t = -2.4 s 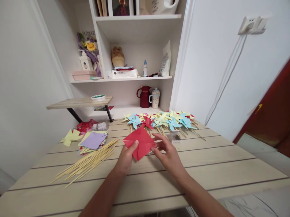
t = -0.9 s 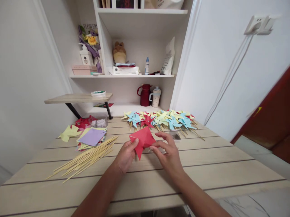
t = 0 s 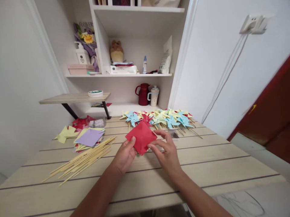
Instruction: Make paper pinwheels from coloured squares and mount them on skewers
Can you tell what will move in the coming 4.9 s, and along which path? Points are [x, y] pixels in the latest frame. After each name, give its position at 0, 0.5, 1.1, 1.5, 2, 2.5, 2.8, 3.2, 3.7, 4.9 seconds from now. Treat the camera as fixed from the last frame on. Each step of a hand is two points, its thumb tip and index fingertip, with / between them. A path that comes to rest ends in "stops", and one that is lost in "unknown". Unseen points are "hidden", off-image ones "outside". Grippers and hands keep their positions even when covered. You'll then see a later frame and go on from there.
red paper pinwheel: [141, 137] [140, 136] [142, 136] [143, 137] [142, 141] [144, 146] [145, 148] [155, 136] [148, 141] [139, 137]
left hand: [136, 136]/[143, 134] [134, 135]/[140, 131] [140, 138]/[144, 136] [142, 141]/[147, 139] [146, 144]/[147, 139] [139, 146]/[145, 143] [139, 149]/[147, 144] [140, 138]/[138, 131] [145, 144]/[146, 145] [137, 138]/[139, 140]
right hand: [151, 144]/[150, 146] [149, 147]/[145, 145] [150, 141]/[149, 145] [150, 142]/[150, 145] [148, 143]/[148, 147] [149, 144]/[151, 131] [152, 146]/[146, 142] [151, 139]/[151, 136] [146, 144]/[146, 143] [145, 146]/[144, 149]

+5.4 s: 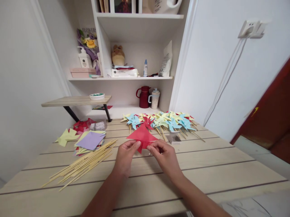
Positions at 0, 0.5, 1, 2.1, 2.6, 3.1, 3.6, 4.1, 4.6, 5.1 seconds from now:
red paper pinwheel: [142, 138] [144, 138] [144, 140] [146, 146] [151, 147] [151, 145] [147, 147] [134, 142] [139, 144] [143, 149]
left hand: [141, 142]/[140, 143] [143, 143]/[140, 143] [144, 144]/[141, 143] [142, 147]/[145, 147] [143, 145]/[141, 137] [149, 146]/[149, 146] [146, 145]/[146, 147] [134, 140]/[134, 143] [137, 141]/[138, 144] [145, 149]/[147, 152]
right hand: [149, 146]/[152, 153] [149, 146]/[153, 154] [149, 147]/[153, 155] [150, 148]/[150, 141] [151, 146]/[150, 145] [151, 145]/[150, 144] [150, 145]/[150, 148] [151, 153]/[144, 146] [147, 155]/[140, 152] [149, 148]/[148, 151]

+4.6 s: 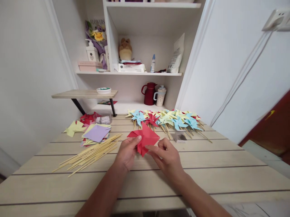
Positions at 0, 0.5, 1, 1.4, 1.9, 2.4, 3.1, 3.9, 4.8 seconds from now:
red paper pinwheel: [144, 139] [148, 144] [148, 142] [148, 142] [149, 143] [154, 135] [148, 133] [148, 136] [149, 130]
left hand: [143, 136]/[144, 139] [151, 144]/[152, 147] [149, 143]/[149, 146] [149, 144]/[148, 146] [148, 144]/[148, 147] [151, 132]/[151, 135] [147, 132]/[144, 137] [146, 133]/[145, 138] [149, 130]/[148, 129]
right hand: [152, 150]/[146, 147] [154, 144]/[154, 147] [153, 146]/[153, 149] [153, 146]/[155, 151] [155, 144]/[156, 136] [164, 126]/[163, 119] [146, 136]/[146, 132] [146, 137]/[149, 137] [147, 130]/[147, 129]

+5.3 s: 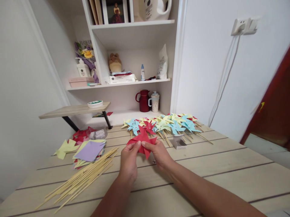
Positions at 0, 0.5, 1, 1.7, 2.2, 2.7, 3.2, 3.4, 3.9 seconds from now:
red paper pinwheel: [143, 141] [134, 140] [135, 141] [140, 141] [142, 141] stops
left hand: [142, 142]/[142, 143] [133, 139]/[132, 142] [133, 140]/[132, 141] [140, 141]/[139, 142] [142, 142]/[142, 144] stops
right hand: [141, 142]/[141, 141] [147, 139]/[146, 135] [145, 149]/[138, 147] [143, 145]/[144, 148] [144, 143]/[146, 147] [145, 141]/[146, 142] [141, 147]/[141, 137] [141, 146]/[142, 144] [143, 144]/[142, 144]

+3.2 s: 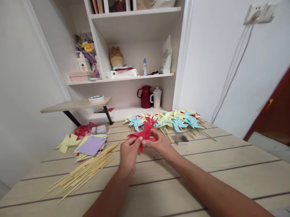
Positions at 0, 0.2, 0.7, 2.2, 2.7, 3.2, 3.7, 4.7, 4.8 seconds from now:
red paper pinwheel: [143, 136] [144, 136] [144, 136] [148, 141] [146, 139] [131, 134] [138, 137] stops
left hand: [143, 137]/[144, 138] [143, 137]/[144, 138] [144, 137]/[144, 139] [145, 141]/[149, 141] [145, 139]/[144, 139] [132, 136]/[128, 136] [140, 139]/[136, 138] [140, 140]/[138, 140] [140, 140]/[138, 140]
right hand: [142, 141]/[143, 132] [143, 141]/[143, 140] [144, 139]/[143, 139] [151, 139]/[150, 141] [152, 135]/[150, 132] [159, 137]/[157, 138] [164, 152]/[161, 151] [161, 152]/[159, 153] [161, 151]/[159, 153]

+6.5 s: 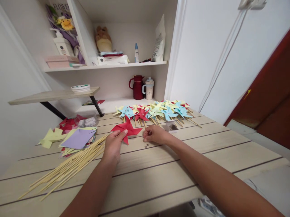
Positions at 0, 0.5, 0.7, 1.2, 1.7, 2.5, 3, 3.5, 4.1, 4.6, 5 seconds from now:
red paper pinwheel: [127, 129] [127, 130] [127, 130] [127, 130] [128, 130] [127, 130] [128, 130] [126, 129] [131, 127] [135, 128] [135, 129]
small metal pin: [145, 139] [145, 139] [145, 139] [145, 140] [145, 140] [145, 139] [145, 139] [145, 127] [136, 135] hidden hidden
left hand: [129, 130]/[127, 130] [128, 130]/[127, 130] [129, 130]/[127, 130] [129, 131]/[127, 130] [129, 131]/[127, 130] [129, 131]/[128, 131] [129, 131]/[128, 131] [127, 129]/[125, 131] [131, 129]/[130, 130] [133, 131]/[134, 128] [134, 131]/[134, 127]
right hand: [146, 140]/[145, 140] [150, 140]/[146, 137] [149, 142]/[147, 139] [148, 141]/[147, 140] [148, 141]/[146, 141] [147, 141]/[145, 140] [147, 141]/[146, 141] [146, 126]/[147, 128] [137, 134]/[138, 135] [138, 131]/[141, 135] [138, 132]/[139, 135]

